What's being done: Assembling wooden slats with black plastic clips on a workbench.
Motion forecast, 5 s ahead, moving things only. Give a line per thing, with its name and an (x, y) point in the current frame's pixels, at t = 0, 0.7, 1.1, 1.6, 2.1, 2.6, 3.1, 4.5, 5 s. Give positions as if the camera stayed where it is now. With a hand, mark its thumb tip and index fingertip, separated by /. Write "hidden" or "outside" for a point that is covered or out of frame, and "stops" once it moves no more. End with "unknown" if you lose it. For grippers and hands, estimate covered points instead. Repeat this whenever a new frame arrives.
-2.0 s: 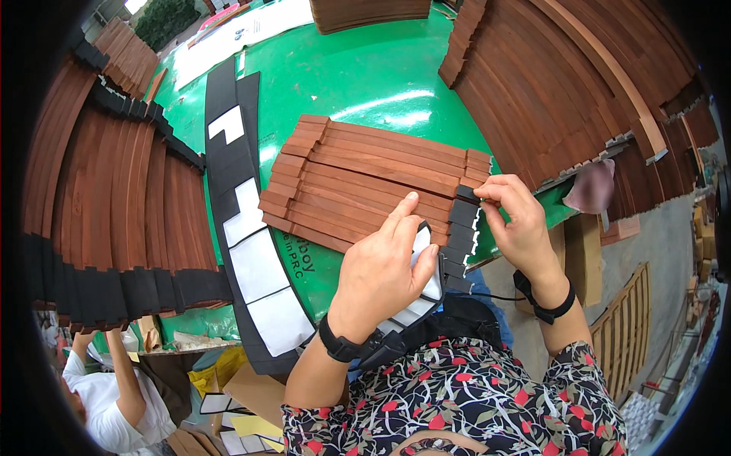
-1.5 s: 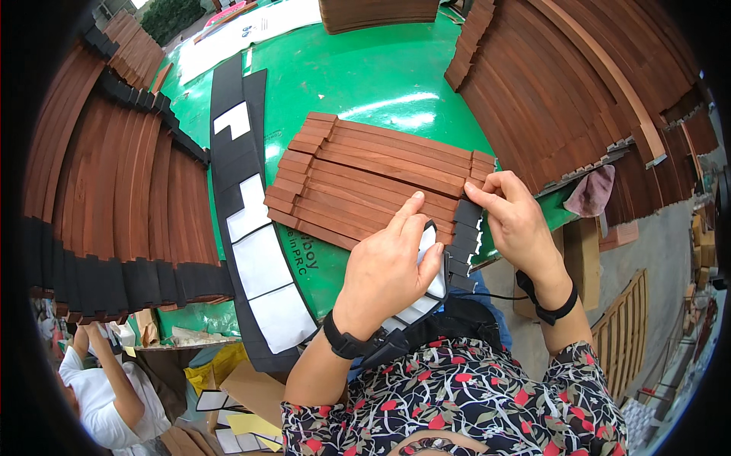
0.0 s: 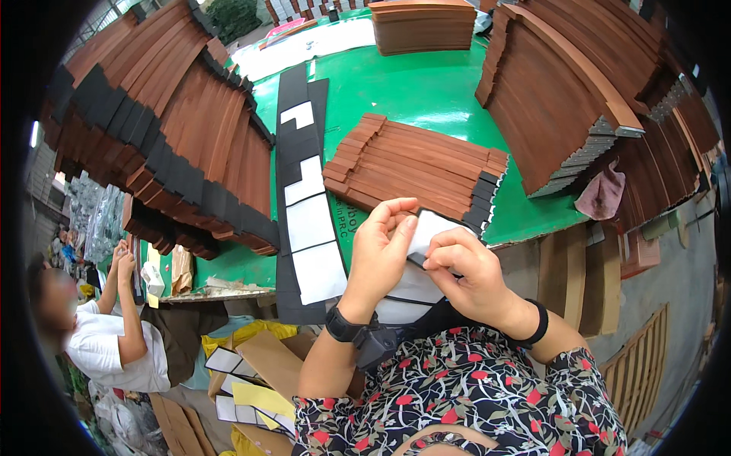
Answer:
white backing sheet with black grid: (413, 285) (450, 290) (449, 293) (450, 296) (449, 294) (449, 293) (450, 287) (464, 270) (464, 270)
small black pad: (420, 260) (520, 169) (492, 180) stops
left hand: (413, 217)/(413, 203) (479, 246)/(460, 190) (478, 269)/(471, 205) (477, 270)/(471, 208) (478, 269)/(469, 207) (477, 270)/(470, 209) (482, 259)/(471, 203) (490, 239)/(476, 187) (487, 239)/(474, 188)
right hand: (427, 269)/(429, 260) (517, 181)/(519, 157) (499, 186)/(497, 173) (497, 184)/(494, 173) (497, 186)/(495, 176) (511, 190)/(503, 172) (501, 189)/(498, 173) (502, 193)/(504, 184) (503, 195)/(506, 184)

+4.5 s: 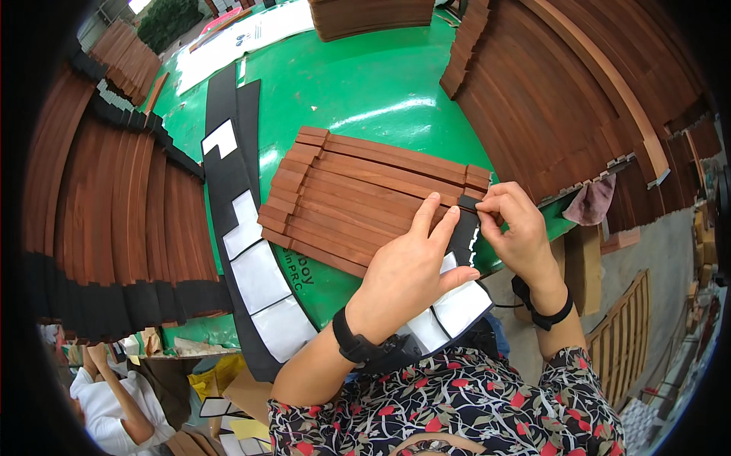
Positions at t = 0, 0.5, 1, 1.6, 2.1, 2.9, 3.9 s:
right hand: (482, 214)/(486, 206) (484, 216)/(488, 206) (481, 215)/(487, 208) (480, 216)/(484, 208) (495, 218)/(484, 198) (497, 213)/(490, 193) (480, 214)/(486, 196)

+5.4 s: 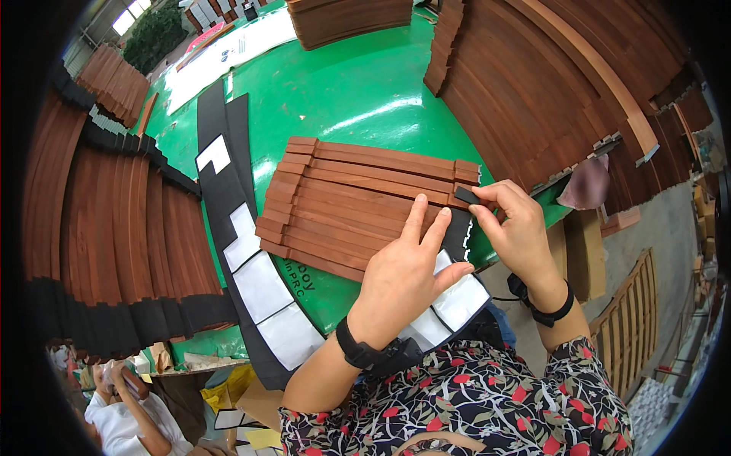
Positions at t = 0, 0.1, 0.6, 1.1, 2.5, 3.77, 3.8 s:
right hand: (475, 210)/(477, 193) (475, 210)/(478, 194) (474, 205)/(476, 191) (475, 204)/(475, 189) (474, 206)/(477, 193) (461, 208)/(458, 197) (461, 207)/(459, 196)

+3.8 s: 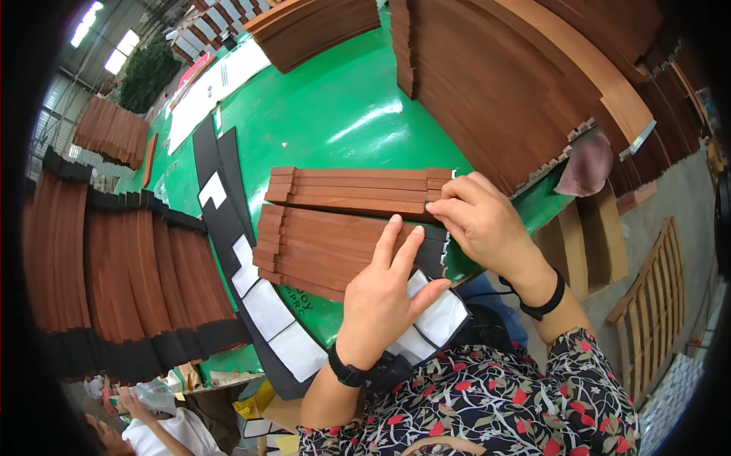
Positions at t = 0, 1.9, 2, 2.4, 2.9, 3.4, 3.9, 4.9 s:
white backing sheet with black grid: (425, 327) (293, 447) (271, 448) outside outside (356, 455) outside outside
full black foam pad sheet: hidden hidden hidden hidden hidden hidden (287, 358) (246, 293)
batch of brown wooden slats: (349, 227) (351, 245) stops
left hand: (444, 283)/(417, 230) (300, 393)/(300, 382) (281, 395)/(283, 386) outside outside/(310, 452) (341, 452)/(329, 447) (375, 446)/(334, 428) (311, 350)/(287, 334)
right hand: (443, 216)/(438, 206) (373, 309)/(335, 249) (366, 301)/(324, 238) (348, 353)/(327, 324) (363, 345)/(339, 321) (374, 357)/(346, 340) (353, 352)/(315, 335) (296, 291)/(274, 273)

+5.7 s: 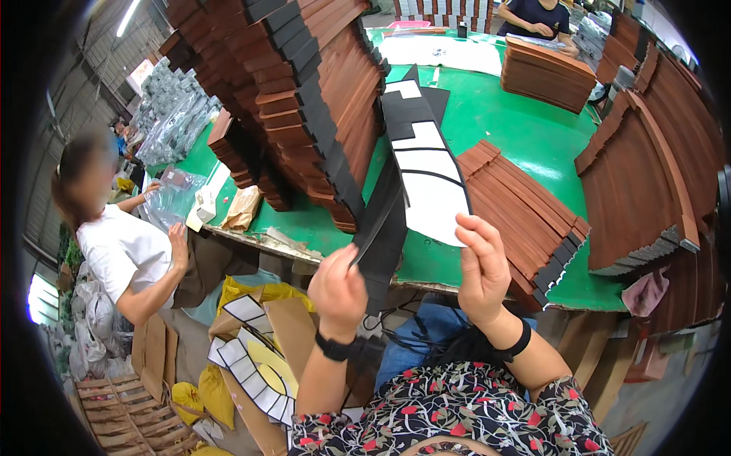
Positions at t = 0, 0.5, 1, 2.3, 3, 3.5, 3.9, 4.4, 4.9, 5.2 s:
partly used black pad sheet with white patches: (423, 157) (410, 168) (406, 123) stops
full black foam pad sheet: (386, 205) (356, 302) (370, 307) (398, 255) (397, 214) stops
small black pad: hidden hidden hidden (416, 343) (552, 255) (585, 221) (580, 225) stops
left hand: (354, 262)/(349, 249) (336, 405)/(328, 394) (372, 406)/(368, 400) (391, 338)/(398, 326) (399, 311)/(408, 322) (506, 287)/(507, 261) (554, 269)/(549, 215) (560, 270)/(558, 220) stops
right hand: (462, 245)/(457, 226) (416, 250)/(412, 238) (401, 323)/(410, 317) (420, 355)/(419, 335) (545, 269)/(551, 244) (587, 231)/(592, 220) (584, 237)/(586, 227) stops

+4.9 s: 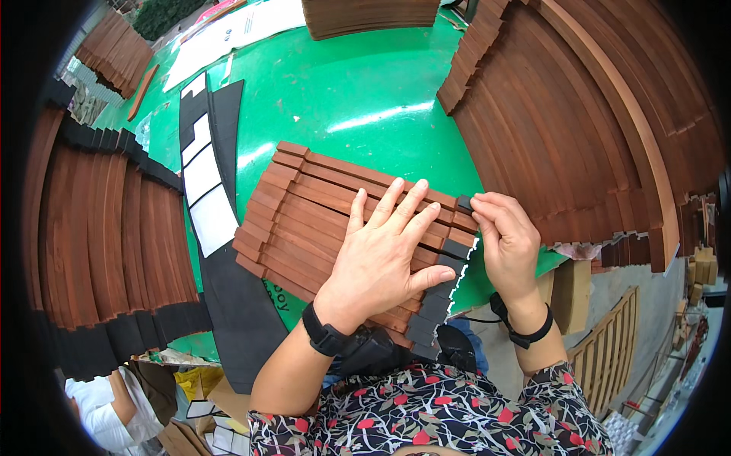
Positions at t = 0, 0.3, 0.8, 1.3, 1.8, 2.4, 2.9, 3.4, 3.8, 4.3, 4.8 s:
full black foam pad sheet: (234, 283) (234, 283) (234, 283) (234, 283) (234, 283) (234, 283) (236, 295) (237, 298) (232, 307) (226, 303) (226, 303)
small black pad: hidden hidden hidden hidden hidden hidden (275, 386) (275, 386) (276, 384) (363, 383) (486, 237)
right hand: (478, 212)/(477, 202) (477, 213)/(476, 202) (478, 214)/(474, 202) (481, 213)/(477, 195) (488, 220)/(473, 199) (510, 225)/(497, 195) (316, 379)/(306, 374) (296, 371)/(285, 359) (299, 376)/(287, 368) (355, 354)/(356, 347) (469, 234)/(486, 213)

